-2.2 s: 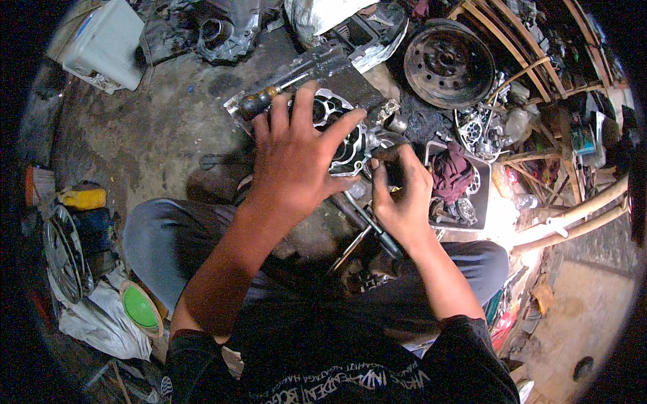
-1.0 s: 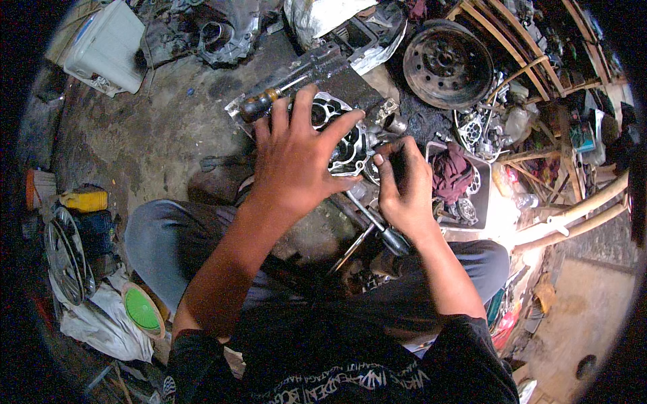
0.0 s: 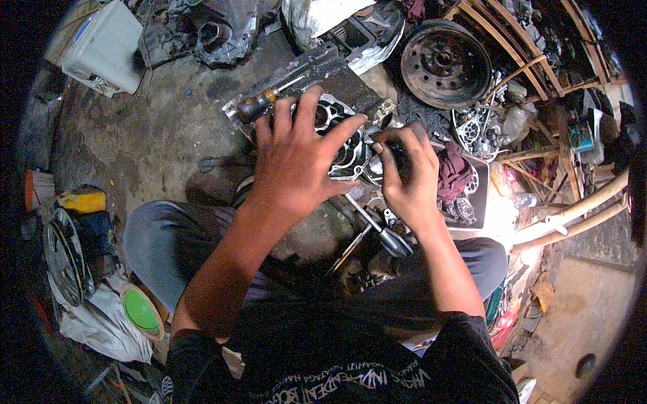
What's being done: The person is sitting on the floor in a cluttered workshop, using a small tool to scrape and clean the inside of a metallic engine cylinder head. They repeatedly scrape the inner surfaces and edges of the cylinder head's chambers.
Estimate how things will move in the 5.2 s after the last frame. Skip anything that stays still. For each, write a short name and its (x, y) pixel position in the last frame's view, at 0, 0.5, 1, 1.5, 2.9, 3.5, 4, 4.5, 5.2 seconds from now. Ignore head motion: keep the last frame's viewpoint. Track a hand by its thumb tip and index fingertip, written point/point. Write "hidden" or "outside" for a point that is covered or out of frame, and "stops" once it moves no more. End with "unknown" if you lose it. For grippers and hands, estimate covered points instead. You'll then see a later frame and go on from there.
small thin scraping tool: (372, 141) (376, 142) (376, 152) (372, 166) (375, 155) (375, 160) (370, 164) (370, 164) (385, 154)
right hand: (381, 148)/(384, 140) (384, 147)/(388, 142) (383, 162)/(387, 138) (378, 173)/(384, 139) (382, 159)/(387, 146) (383, 166)/(388, 145) (376, 172)/(382, 145) (374, 170)/(383, 156) (385, 167)/(391, 155)

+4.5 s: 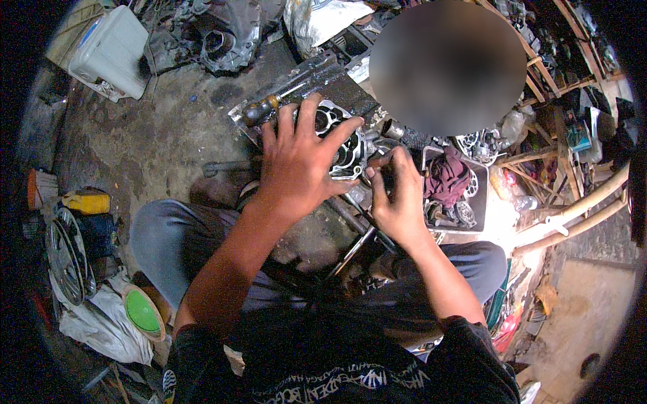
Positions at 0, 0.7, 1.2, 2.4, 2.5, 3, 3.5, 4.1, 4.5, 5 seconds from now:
small thin scraping tool: (369, 166) (383, 156) (382, 157) (384, 159) (381, 162) (381, 159) (388, 155) (377, 167) (381, 157) (387, 155)
right hand: (373, 172)/(381, 158) (383, 168)/(388, 157) (384, 168)/(389, 160) (384, 167)/(391, 162) (382, 170)/(387, 168) (377, 170)/(382, 171) (385, 166)/(390, 166) (381, 169)/(384, 167) (381, 167)/(385, 167) (385, 162)/(390, 158)

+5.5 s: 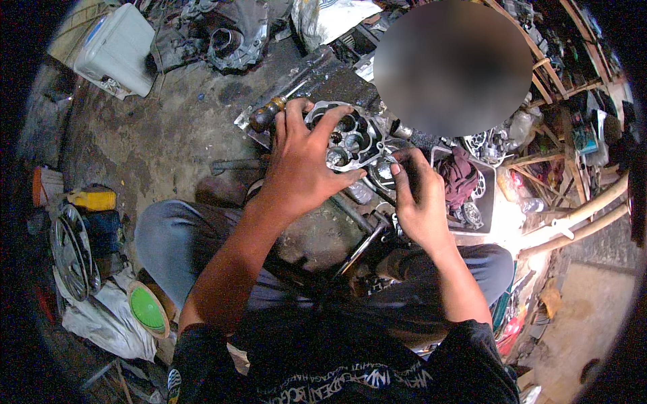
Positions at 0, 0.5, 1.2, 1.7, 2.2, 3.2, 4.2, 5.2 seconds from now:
small thin scraping tool: (391, 159) (388, 158) (393, 161) (387, 161) (378, 166) (378, 169) (392, 164) (375, 174)
left hand: (354, 175)/(350, 109) (343, 113)/(333, 93) (373, 132)/(350, 109) (372, 130)/(348, 110) stops
right hand: (394, 167)/(399, 159) (390, 165)/(395, 159) (391, 170)/(397, 168) (383, 175)/(389, 173) (378, 176)/(386, 175) (368, 183)/(376, 178) (386, 170)/(400, 162) (374, 182)/(390, 166)

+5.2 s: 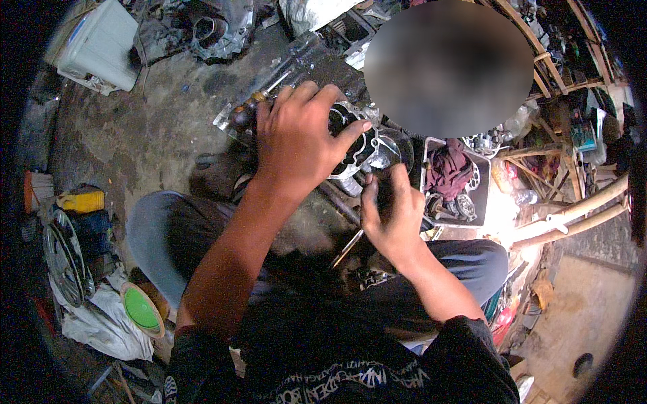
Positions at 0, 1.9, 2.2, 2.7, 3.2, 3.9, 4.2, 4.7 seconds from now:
small thin scraping tool: (368, 172) (372, 170) (386, 155) (385, 156) (385, 155) (378, 164) (400, 163) (389, 159)
right hand: (367, 180)/(384, 164) (367, 182)/(377, 165) (374, 170)/(383, 156) (379, 169)/(387, 169) (376, 174)/(382, 168) (374, 176)/(381, 168) (392, 162)/(398, 158) (387, 167)/(394, 164)

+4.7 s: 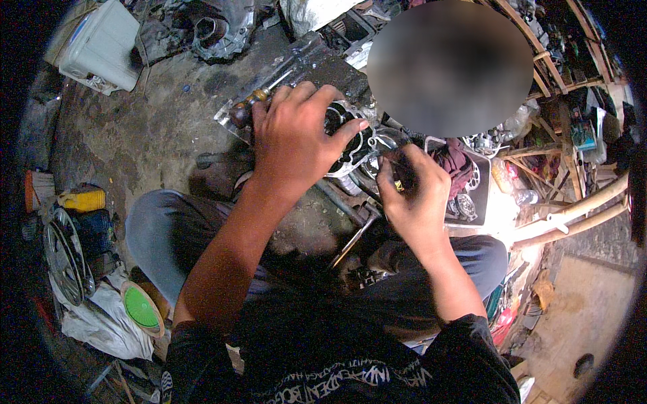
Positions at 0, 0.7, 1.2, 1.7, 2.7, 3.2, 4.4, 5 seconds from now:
small thin scraping tool: (387, 157) (375, 169) (368, 172) (386, 152) (367, 161) (352, 178) stops
right hand: (385, 164)/(392, 161) (369, 177)/(385, 175) (367, 182)/(380, 179) (388, 161)/(394, 161) (378, 170)/(371, 157) (368, 189)/(360, 175) (359, 185)/(373, 183) (355, 187)/(369, 186)

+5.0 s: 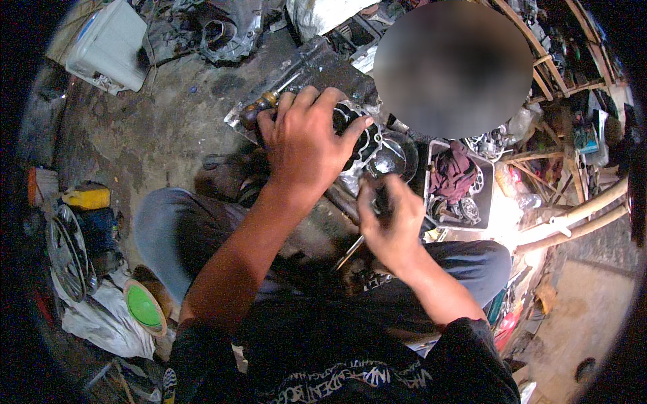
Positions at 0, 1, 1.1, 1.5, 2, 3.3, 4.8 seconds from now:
small thin scraping tool: (366, 179) (376, 170) (379, 165) (391, 157) (400, 158) (431, 140) (464, 114)
left hand: (365, 122)/(339, 100) (369, 121)/(341, 100) (368, 120)/(340, 98) (366, 120)/(338, 99) (365, 118)/(338, 98) (356, 120)/(331, 99) (334, 86)/(343, 100)
right hand: (364, 188)/(377, 187) (373, 178)/(386, 178) (373, 173)/(386, 173) (382, 162)/(391, 162) (384, 157)/(393, 159) (425, 139)/(430, 139) (459, 116)/(459, 118)

